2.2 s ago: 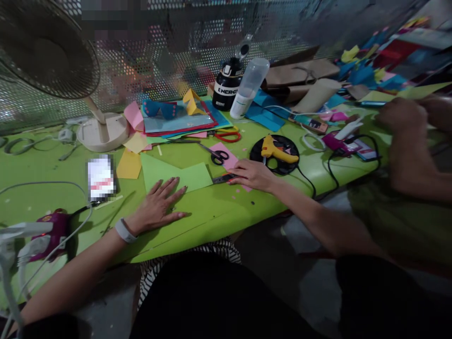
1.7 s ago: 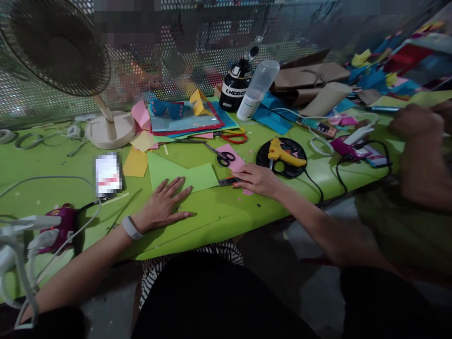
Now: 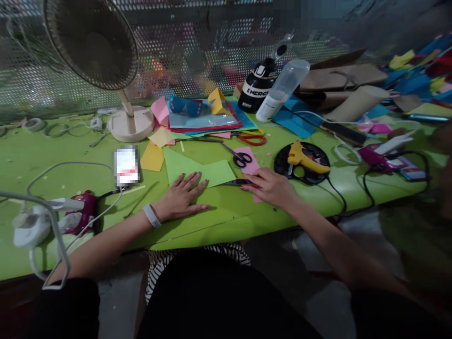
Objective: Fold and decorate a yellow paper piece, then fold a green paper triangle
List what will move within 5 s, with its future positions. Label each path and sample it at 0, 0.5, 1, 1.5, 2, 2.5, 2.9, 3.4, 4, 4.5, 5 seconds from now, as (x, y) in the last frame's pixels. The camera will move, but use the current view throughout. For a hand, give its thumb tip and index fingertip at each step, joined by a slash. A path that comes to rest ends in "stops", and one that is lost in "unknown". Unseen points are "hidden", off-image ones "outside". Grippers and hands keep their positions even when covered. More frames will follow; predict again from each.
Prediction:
red and black utility knife: (241, 183) (232, 183) (231, 181) (225, 182) (217, 185) (213, 188) (205, 190) (196, 192) (209, 188) (253, 162) (253, 162)
green paper triangle: (183, 169) (183, 171) (183, 169) (182, 170) (181, 171) (182, 172) (181, 172) (180, 173) (182, 174) (186, 180) (186, 178)
green rectangular paper strip: (218, 173) (215, 173) (215, 171) (216, 170) (216, 171) (217, 170) (215, 170) (213, 169) (211, 175) (221, 183) (246, 156)
left hand: (207, 209)/(208, 182) (188, 192)/(193, 178) (181, 190)/(188, 178) (181, 191)/(187, 179) (182, 190)/(187, 177) (180, 189)/(187, 176) (175, 187)/(185, 174) (175, 187)/(186, 174) (173, 189)/(186, 174) (184, 199)/(191, 178) (187, 205)/(187, 177)
right hand: (243, 187)/(242, 178) (234, 187)/(232, 181) (230, 186)/(229, 179) (228, 189)/(226, 182) (223, 191)/(220, 184) (220, 194)/(217, 186) (212, 195)/(210, 188) (204, 197)/(202, 190) (221, 191)/(215, 183) (216, 183)/(221, 174) (239, 143)/(247, 144)

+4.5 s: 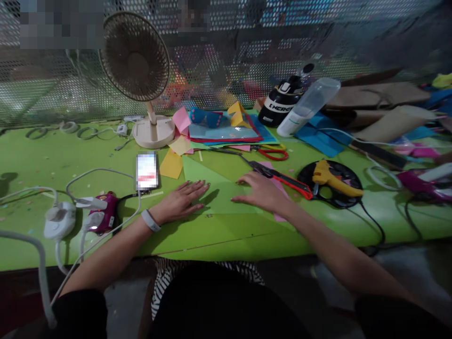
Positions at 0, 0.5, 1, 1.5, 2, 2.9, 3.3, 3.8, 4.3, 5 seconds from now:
green paper triangle: (209, 189) (207, 187) (204, 182) (207, 180) (212, 185) (211, 190) stops
green rectangular paper strip: (242, 195) (269, 169) (333, 179) (333, 179) (333, 182) (216, 160) (173, 180) (167, 181) (167, 171) (171, 164)
small pale yellow folded paper: (180, 145) (180, 145) (180, 145) (180, 145) (180, 145) (180, 145) (180, 145) (182, 138) (188, 126) (190, 125)
left hand: (203, 208)/(210, 187) (205, 214)/(206, 186) (200, 200)/(200, 177) (200, 202)/(202, 186) (200, 200)/(202, 188) (202, 183)/(197, 161) (163, 178)/(159, 163) (159, 180)/(159, 170) (156, 174)/(155, 163) (158, 169)/(161, 165)
right hand: (236, 195)/(240, 185) (262, 155)/(270, 158) (214, 208)/(211, 194) (217, 200)/(212, 194) (347, 191)/(322, 172) (214, 155)/(215, 151) (190, 146)/(186, 156) (184, 159)/(181, 153) (188, 147)/(183, 145) (191, 139)/(186, 136)

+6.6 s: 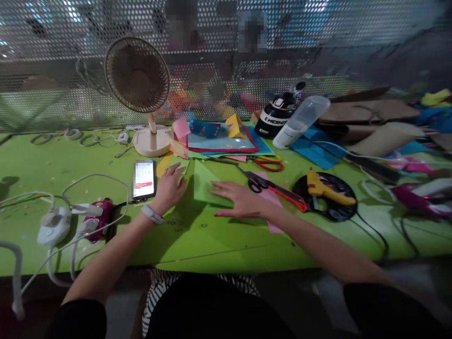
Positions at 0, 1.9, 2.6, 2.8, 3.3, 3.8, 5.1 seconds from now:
green paper triangle: (212, 188) (213, 177) (219, 212) (217, 212) stops
left hand: (184, 177)/(187, 167) (205, 195)/(203, 184) (204, 222)/(210, 211) (204, 221)/(210, 210) (204, 219)/(210, 212) (204, 220)/(210, 215) (206, 218)/(208, 216)

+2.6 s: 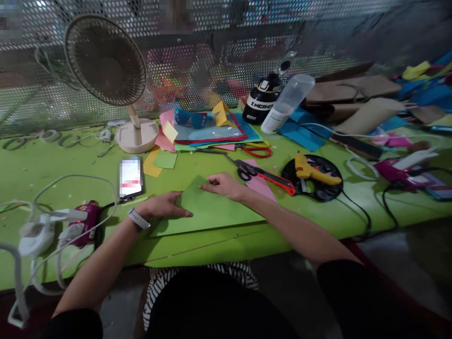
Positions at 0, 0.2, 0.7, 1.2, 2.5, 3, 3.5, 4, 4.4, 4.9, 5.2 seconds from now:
green paper triangle: (203, 207) (202, 206) (202, 206) (202, 207) (201, 207) (199, 205) (197, 198) (197, 192) (196, 191) (193, 196) (197, 195)
left hand: (193, 217)/(199, 205) (192, 216)/(199, 204) (192, 215)/(199, 206) (192, 215)/(199, 209) (194, 214)/(197, 210) (191, 212)/(195, 205) (188, 193)/(182, 203) (211, 211)/(207, 191) (217, 229)/(213, 198) (218, 234)/(213, 200) (216, 237)/(211, 201)
right hand: (197, 188)/(216, 189) (197, 187)/(215, 189) (198, 186)/(216, 189) (198, 184)/(215, 191) (198, 186)/(216, 188) (194, 183)/(210, 187) (191, 175)/(203, 181) (196, 172)/(200, 176) (197, 173)/(201, 175) (192, 188)/(191, 172) (196, 197)/(197, 175)

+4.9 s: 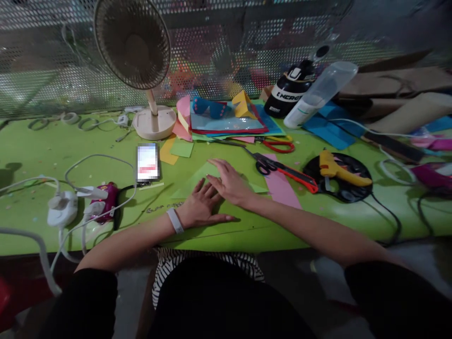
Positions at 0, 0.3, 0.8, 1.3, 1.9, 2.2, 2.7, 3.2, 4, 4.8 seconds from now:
green paper triangle: (210, 183) (215, 183) (215, 181) (213, 179) (221, 176) (222, 178) (227, 167) (223, 170) (220, 165) (213, 167)
left hand: (233, 222)/(228, 189) (231, 224)/(227, 190) (192, 228)/(190, 189) (191, 225)/(189, 187) (219, 218)/(214, 179) (215, 200)/(212, 180) (214, 168)/(211, 162) unknown
right hand: (210, 175)/(208, 160) (211, 186)/(213, 163) (254, 187)/(258, 164) (215, 188)/(212, 166) (239, 191)/(243, 175) (237, 187)/(238, 170) (237, 170)/(232, 164) (238, 179)/(223, 170) (228, 173)/(224, 178) (237, 158)/(235, 145)

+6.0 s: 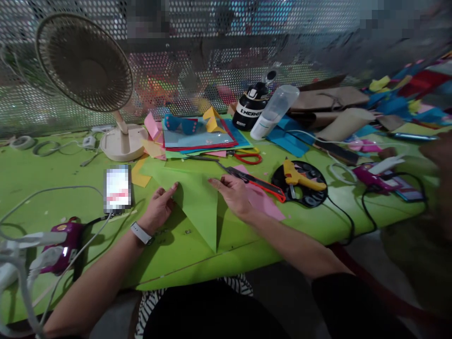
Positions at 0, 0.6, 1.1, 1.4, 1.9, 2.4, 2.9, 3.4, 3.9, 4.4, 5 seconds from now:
red and black utility knife: (261, 185) (261, 185) (261, 185) (261, 185) (261, 185) (261, 185) (261, 185) (261, 185) (242, 176) stops
green paper triangle: (194, 195) (198, 194) (195, 201) (197, 203) (203, 204) (192, 198) (194, 200) (185, 197) (179, 203) (176, 212) (176, 210)
left hand: (177, 186)/(168, 191) (185, 193)/(176, 197) (184, 195)/(180, 191) (180, 194)/(177, 175) (193, 219)/(192, 199) (188, 219)/(190, 208) (190, 224)/(193, 217) (177, 192)/(173, 185) (169, 189)/(164, 189) stops
right hand: (209, 181)/(222, 191) (214, 175)/(217, 182) (211, 209)/(183, 209) (211, 212)/(186, 209) (219, 216)/(198, 219) (193, 197)/(204, 203) (195, 195)/(203, 200) (193, 214)/(182, 216) (235, 184)/(234, 187) (238, 182)/(240, 178) (238, 182)/(239, 178)

